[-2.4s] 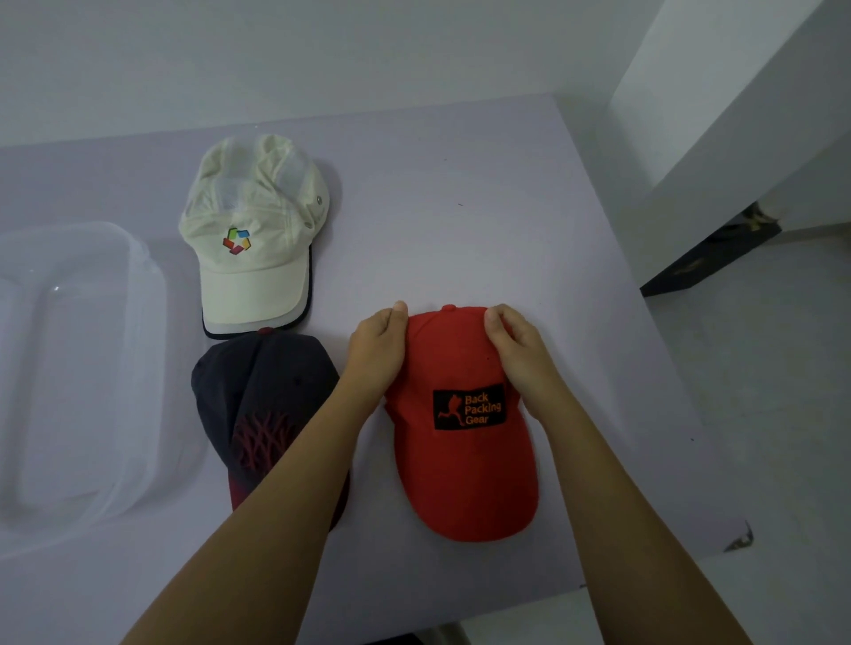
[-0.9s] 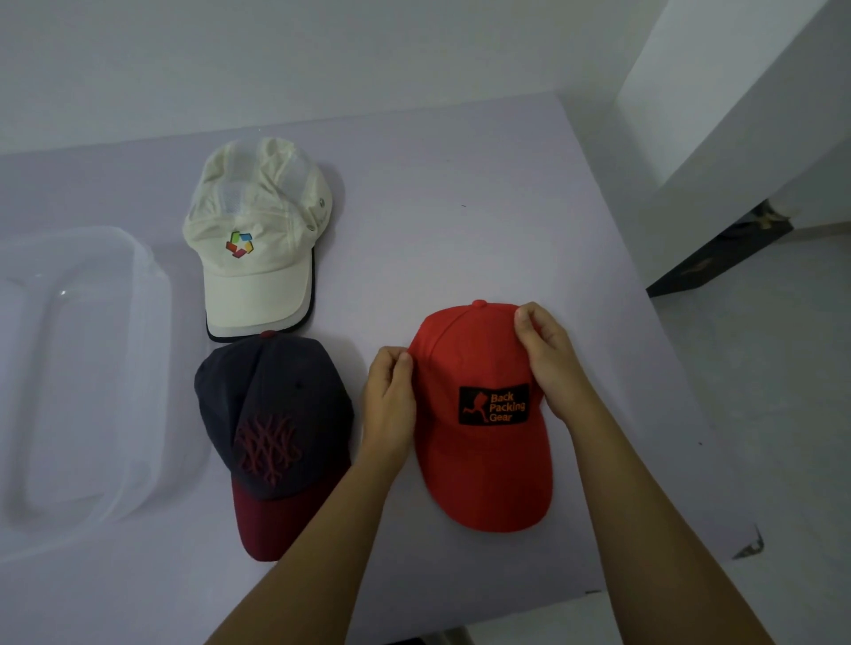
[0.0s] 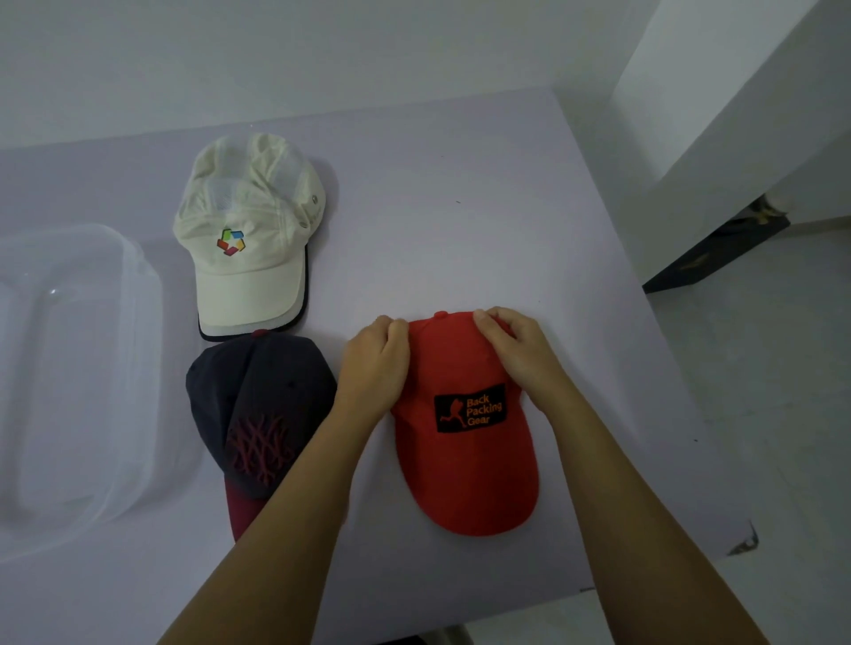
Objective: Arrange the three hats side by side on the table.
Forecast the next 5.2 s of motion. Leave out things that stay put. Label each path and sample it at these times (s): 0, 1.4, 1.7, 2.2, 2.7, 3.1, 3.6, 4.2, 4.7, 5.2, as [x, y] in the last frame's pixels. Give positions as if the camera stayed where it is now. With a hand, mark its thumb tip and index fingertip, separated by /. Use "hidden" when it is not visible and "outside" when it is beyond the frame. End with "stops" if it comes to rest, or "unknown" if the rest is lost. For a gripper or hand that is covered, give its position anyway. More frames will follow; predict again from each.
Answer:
red cap with black patch: [464, 419] [234, 296] stops
white cap with colorful star logo: [249, 239] [249, 239] [249, 239] [239, 196] [225, 149] [209, 131] [178, 118] [204, 170] [186, 187] [189, 216]
left hand: [398, 321]/[401, 348] [299, 241]/[310, 224] [183, 257]/[210, 247] [238, 294]/[230, 215] [236, 223]/[192, 146] [212, 198]/[168, 106] [176, 171]/[134, 96] [125, 101]/[149, 90] [115, 66]/[141, 95] [149, 92]/[178, 125]
right hand: [474, 307]/[464, 334] [465, 266]/[454, 249] [312, 269]/[291, 258] [275, 282]/[264, 212] [262, 216]/[256, 135] [248, 200]/[245, 120] [197, 170]/[208, 108] [247, 225]/[202, 147] [193, 108]/[186, 55] [189, 103]/[226, 132]

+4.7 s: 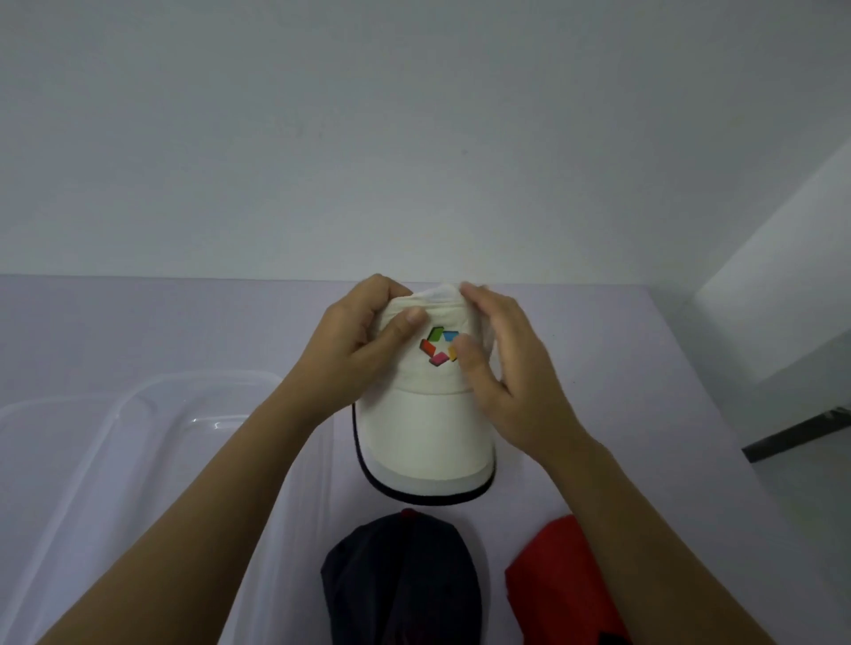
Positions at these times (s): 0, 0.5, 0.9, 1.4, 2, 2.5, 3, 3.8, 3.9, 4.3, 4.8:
white cap with colorful star logo: [425, 392] [424, 418] [437, 414] [424, 392] [443, 359] [457, 400] [462, 433] [453, 436] [457, 439] [460, 439] [456, 427]
left hand: [418, 305]/[412, 317] [434, 324]/[431, 340] [439, 305]/[439, 324] [389, 282]/[396, 309] [415, 356]/[430, 364] [438, 406]/[440, 416] [436, 434]/[402, 404] [414, 372]/[420, 371] [422, 370]/[428, 376] [439, 373]/[440, 383] [432, 372]/[412, 357]
right hand: [458, 335]/[456, 292] [457, 333]/[469, 351] [474, 298]/[465, 332] [475, 361]/[439, 350] [482, 352]/[453, 347] [476, 423]/[460, 409] [490, 445]/[519, 410] [492, 386]/[491, 386] [494, 377]/[489, 388] [475, 379]/[473, 391] [480, 398]/[503, 364]

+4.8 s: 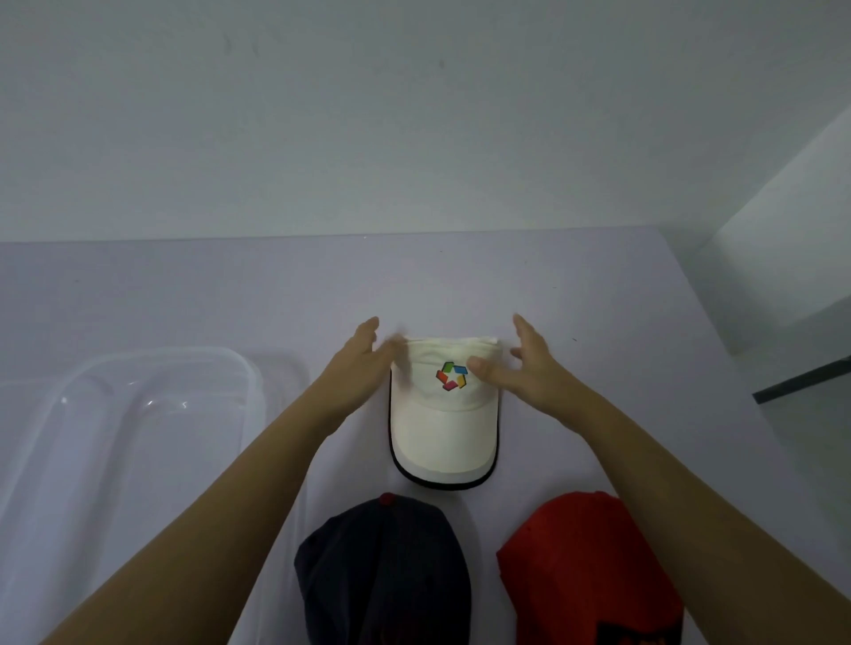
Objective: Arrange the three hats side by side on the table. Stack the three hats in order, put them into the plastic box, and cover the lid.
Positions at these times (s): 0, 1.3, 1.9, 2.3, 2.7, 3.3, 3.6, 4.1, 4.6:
red cap with black patch: [593, 592] [593, 592] [593, 592] [593, 592] [593, 592] [593, 592] [593, 592] [593, 592] outside
navy cap with maroon brim: [386, 579] outside outside outside [10, 628] [104, 611] [117, 613] stops
left hand: [410, 340]/[390, 321] [380, 575]/[335, 506] [331, 625]/[312, 564] outside/[13, 519] outside/[7, 490] [100, 514]/[89, 470] [111, 478]/[85, 404] [573, 579]/[513, 498] [605, 633]/[582, 519]
right hand: [465, 369]/[493, 325] [374, 578]/[412, 514] [379, 589]/[357, 526] [111, 526]/[140, 450] [45, 491]/[73, 456] [146, 496]/[201, 459] [211, 476]/[234, 431] [649, 590]/[681, 509] outside/[635, 543]

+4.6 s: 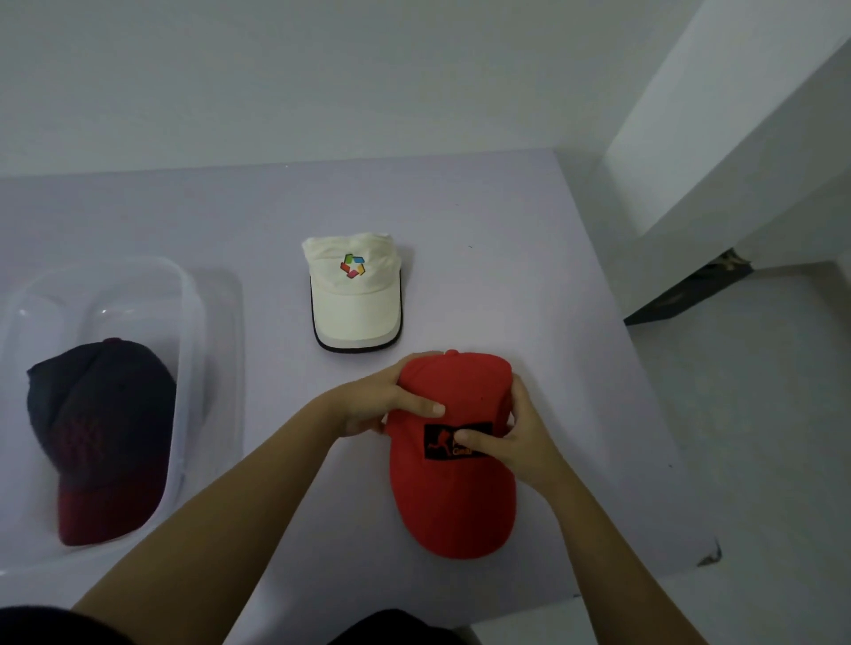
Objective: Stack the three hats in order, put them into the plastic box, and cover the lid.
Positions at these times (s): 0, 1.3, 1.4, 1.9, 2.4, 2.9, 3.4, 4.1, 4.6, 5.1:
red cap with black patch: [453, 448] outside outside [71, 341] [103, 343] [94, 333] [112, 330] [103, 341] stops
navy cap with maroon brim: [102, 439] [72, 446] [61, 445] [4, 448] [14, 446] [20, 439] [38, 438] [46, 408] stops
left hand: [444, 415]/[447, 360] outside outside [2, 331]/[41, 295] [35, 340]/[73, 325] [4, 394]/[14, 303] [25, 385]/[53, 326] [101, 300]/[102, 256] [309, 253]/[294, 238] [340, 260]/[321, 265]
right hand: [454, 439]/[478, 368] [55, 426]/[128, 358] [42, 432]/[111, 354] outside/[55, 370] [5, 445]/[115, 319] [13, 420]/[131, 307] [37, 407]/[127, 330] [149, 332]/[211, 268] [362, 288]/[400, 250] [363, 276]/[381, 263]

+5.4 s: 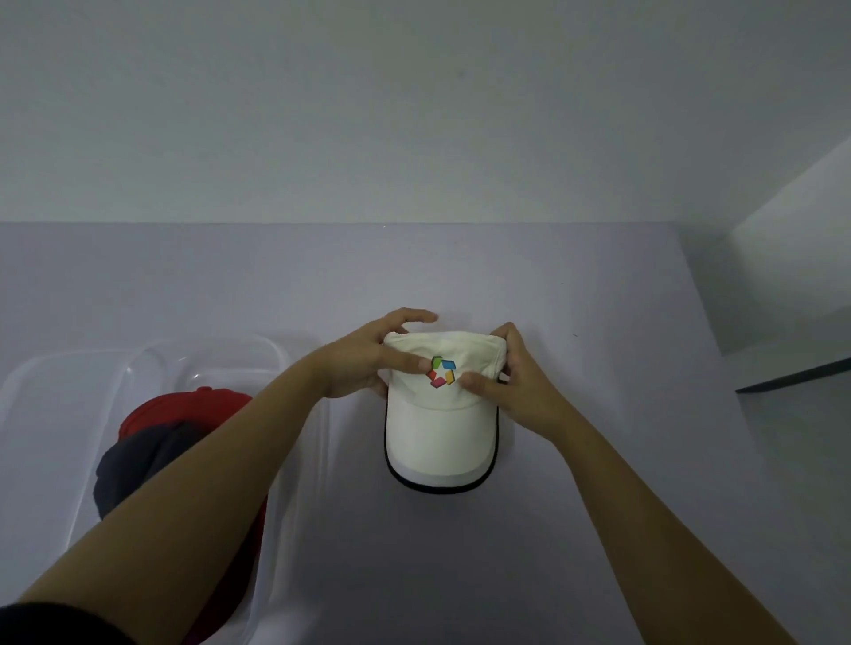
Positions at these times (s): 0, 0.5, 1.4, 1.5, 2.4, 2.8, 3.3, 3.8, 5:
red cap with black patch: [186, 410] [186, 410] [186, 410] [162, 416] [86, 466] [73, 481] [63, 465] [122, 440] [129, 426]
white cap with colorful star logo: [443, 406] [333, 404] [10, 313] [30, 307] [72, 396] [54, 414] [126, 389] [132, 383] [181, 380]
navy cap with maroon brim: [144, 472] [144, 472] [144, 472] [120, 552] [86, 571] [101, 572] [132, 552] stops
left hand: [429, 371]/[440, 331] [309, 377]/[326, 361] outside outside/[9, 293] [88, 402]/[46, 411] [71, 422]/[36, 428] [121, 397]/[148, 389] [145, 390]/[132, 393] [149, 373]/[157, 374]
right hand: [458, 376]/[483, 354] [340, 365]/[371, 296] [114, 529]/[175, 386] [100, 549]/[146, 392] [72, 592]/[42, 447] [74, 600]/[64, 451] [98, 467]/[140, 371] [144, 434]/[166, 411] [252, 386]/[248, 354]

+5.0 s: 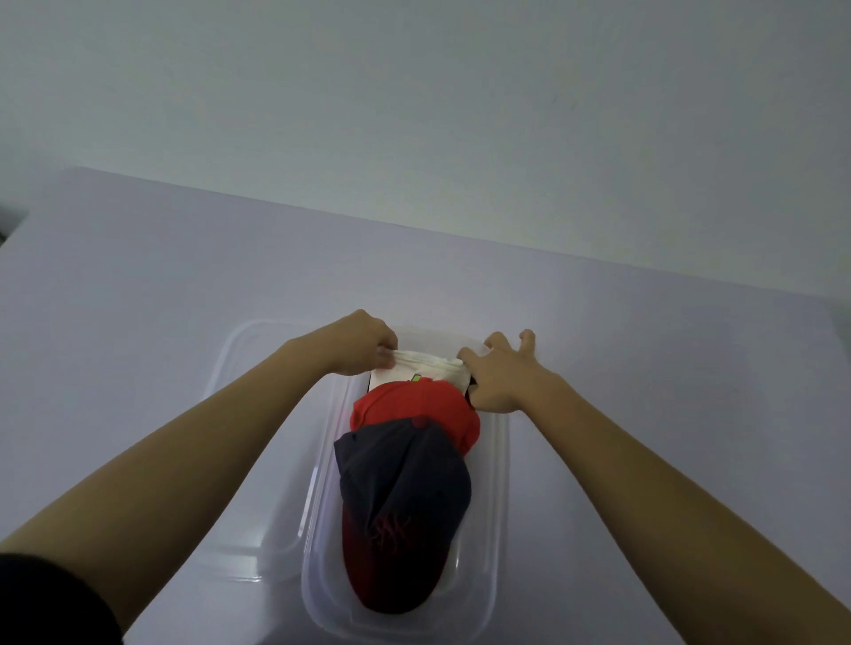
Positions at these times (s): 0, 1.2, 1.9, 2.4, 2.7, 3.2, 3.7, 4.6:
red cap with black patch: [416, 404] [416, 404] [416, 404] [416, 404] [416, 404] [416, 404] [416, 404] [459, 313]
white cap with colorful star logo: [419, 368] [418, 371] [415, 388] [415, 388] [415, 388] [415, 388] [415, 388] [469, 298]
navy cap with maroon brim: [400, 512] [400, 512] [400, 512] [400, 512] [400, 512] [400, 512] [400, 512] [444, 402]
clear plastic box: [407, 485] [407, 485] [407, 485] [407, 485] [407, 485] [407, 485] [407, 485] [451, 389]
clear plastic lid: [259, 452] [259, 452] [263, 449] [205, 307] [418, 468] [413, 484] [410, 482] [452, 381]
left hand: [391, 357]/[387, 359] [378, 389]/[378, 364] [234, 459]/[176, 462] [140, 372]/[55, 253] [344, 443]/[316, 401] [356, 453]/[337, 409] [353, 459]/[336, 414] [394, 453]/[380, 413]
right hand: [475, 385]/[461, 355] [448, 411]/[457, 377] [374, 547]/[427, 446] [418, 442]/[466, 368] [493, 461]/[521, 423] [483, 474]/[510, 447] [476, 477]/[510, 444] [488, 466]/[497, 439]

